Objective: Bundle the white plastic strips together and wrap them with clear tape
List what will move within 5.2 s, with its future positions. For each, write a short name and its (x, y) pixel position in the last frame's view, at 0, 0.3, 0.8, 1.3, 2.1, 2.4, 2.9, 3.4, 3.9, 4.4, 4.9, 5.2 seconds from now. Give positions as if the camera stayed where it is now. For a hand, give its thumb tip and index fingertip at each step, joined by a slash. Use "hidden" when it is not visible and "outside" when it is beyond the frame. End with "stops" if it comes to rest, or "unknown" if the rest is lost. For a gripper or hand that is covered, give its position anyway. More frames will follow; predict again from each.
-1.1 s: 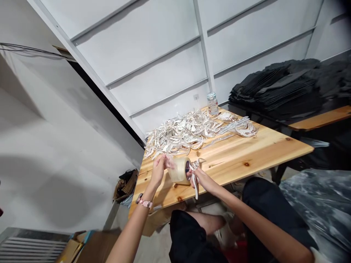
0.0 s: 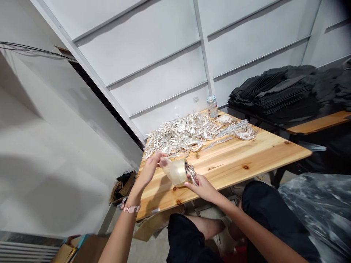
roll of clear tape: (178, 172) (179, 173) (178, 176) (178, 179) (177, 181) (177, 180) (177, 182) (177, 181) (176, 181) (176, 183) (177, 181) (176, 184)
small bundle of white plastic strips: (192, 174) (192, 175) (191, 176) (190, 177) (189, 178) (189, 177) (189, 178) (189, 178) (189, 178) stops
left hand: (163, 155)/(168, 158) (178, 167)/(174, 170) (179, 161)/(173, 163) (181, 165)/(186, 164) (178, 180)/(179, 173) (175, 178)/(176, 175) (175, 182)/(173, 179) (172, 170)/(171, 175) (174, 169)/(173, 165) (164, 165)/(165, 164) (176, 179)/(175, 166) (159, 169)/(162, 176)
right hand: (185, 184)/(185, 180) (185, 186)/(187, 184) (185, 190)/(184, 185) (187, 194)/(187, 189) (185, 194)/(186, 190) (185, 194)/(186, 190) (186, 195)/(186, 191) (187, 195)/(186, 191) stops

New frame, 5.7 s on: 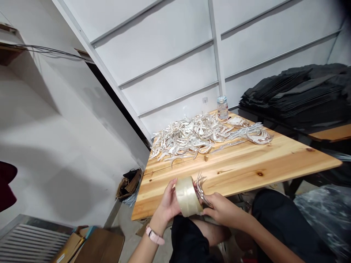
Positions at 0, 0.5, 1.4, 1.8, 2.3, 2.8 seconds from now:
roll of clear tape: (188, 197) (192, 192) (181, 180) stops
small bundle of white plastic strips: (202, 192) (229, 198) (231, 190) (225, 186) (227, 195) (226, 196)
left hand: (179, 179)/(194, 181) (178, 176)/(191, 174) (193, 185)/(194, 181) stops
right hand: (203, 213)/(199, 213) (225, 206)/(231, 224) (226, 197)/(228, 203) (226, 185)/(224, 196) (234, 197)/(229, 206) (232, 201)/(230, 207)

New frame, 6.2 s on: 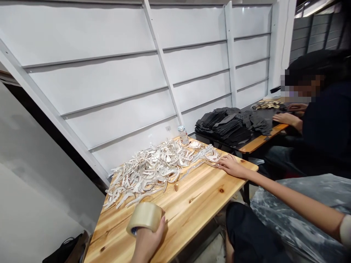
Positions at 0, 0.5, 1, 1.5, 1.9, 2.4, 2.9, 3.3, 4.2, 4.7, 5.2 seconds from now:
roll of clear tape: (145, 219) (143, 202) (155, 189) (170, 181) (170, 182) (165, 194) (167, 195) (168, 195) (169, 187) stops
left hand: (162, 216)/(158, 212) (127, 192)/(142, 188) (142, 180)/(150, 177) (151, 175)/(160, 184) (157, 181)/(155, 175) (140, 178)/(139, 180) (140, 182)/(139, 184) (141, 180)/(140, 182) (133, 179)/(135, 182) (140, 180)/(142, 181) (140, 179)/(143, 181)
right hand: (218, 166)/(216, 166) (189, 189)/(182, 187) (168, 187)/(162, 175) (170, 181)/(172, 180) (167, 181)/(171, 179) (164, 195)/(166, 189) (165, 195)/(165, 186) (166, 186)/(165, 187) (168, 182)/(164, 172) (169, 181)/(166, 183) (168, 179)/(167, 181)

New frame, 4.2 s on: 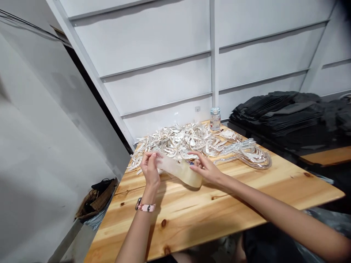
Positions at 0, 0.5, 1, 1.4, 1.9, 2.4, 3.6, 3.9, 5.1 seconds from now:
roll of clear tape: (191, 174) (197, 175) (194, 174) (195, 174) (194, 174) (200, 176) stops
left hand: (155, 153)/(156, 157) (161, 156)/(163, 158) (161, 155)/(164, 159) (162, 156)/(165, 158) (161, 157)/(164, 161) (162, 157)/(164, 160) (164, 157)/(166, 155) (164, 157)/(166, 158) (165, 153)/(166, 157)
right hand: (191, 168)/(188, 155) (193, 167)/(189, 168) (192, 164)/(190, 167) (195, 164)/(193, 166) (197, 160)/(196, 163) (191, 167)/(191, 166) (197, 157)/(197, 160) (195, 158)/(195, 161) (194, 163)/(193, 166)

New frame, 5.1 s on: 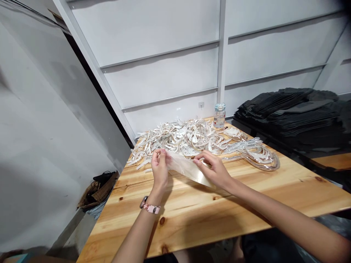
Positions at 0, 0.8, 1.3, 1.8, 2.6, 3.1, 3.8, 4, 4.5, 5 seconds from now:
roll of clear tape: (203, 174) (201, 174) (199, 173) (199, 176) (195, 182) (189, 193) (192, 192) (191, 195) (189, 193) (194, 177)
left hand: (165, 150)/(166, 154) (164, 150)/(162, 154) (175, 155)/(174, 159) (184, 159)/(184, 164) (182, 156)/(182, 162) (190, 164)/(189, 163) (193, 168)/(189, 166) (193, 172)/(191, 165) (169, 149)/(168, 148) (190, 166)/(189, 158)
right hand: (196, 161)/(194, 164) (195, 160)/(193, 164) (201, 159)/(203, 160) (210, 162)/(210, 166) (202, 164)/(200, 173) (193, 179)/(174, 195) (195, 209)/(183, 202) (196, 223)/(187, 211) (194, 225)/(183, 208) (192, 191)/(182, 180)

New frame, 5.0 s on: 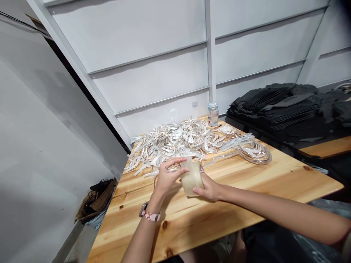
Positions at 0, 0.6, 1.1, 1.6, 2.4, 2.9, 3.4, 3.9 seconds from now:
roll of clear tape: (192, 179) (191, 180) (192, 184) (192, 183) (192, 183) (194, 186) stops
left hand: (188, 169)/(187, 161) (191, 172)/(191, 169) (190, 171)/(188, 172) (191, 174)/(186, 170) (191, 170)/(186, 167) (194, 167)/(191, 166) (190, 169)/(189, 167) (194, 169)/(193, 170)
right hand: (192, 193)/(182, 182) (190, 199)/(182, 179) (191, 207)/(184, 190) (191, 202)/(186, 190) (192, 209)/(184, 186) (193, 216)/(193, 197) (193, 211)/(189, 193) unknown

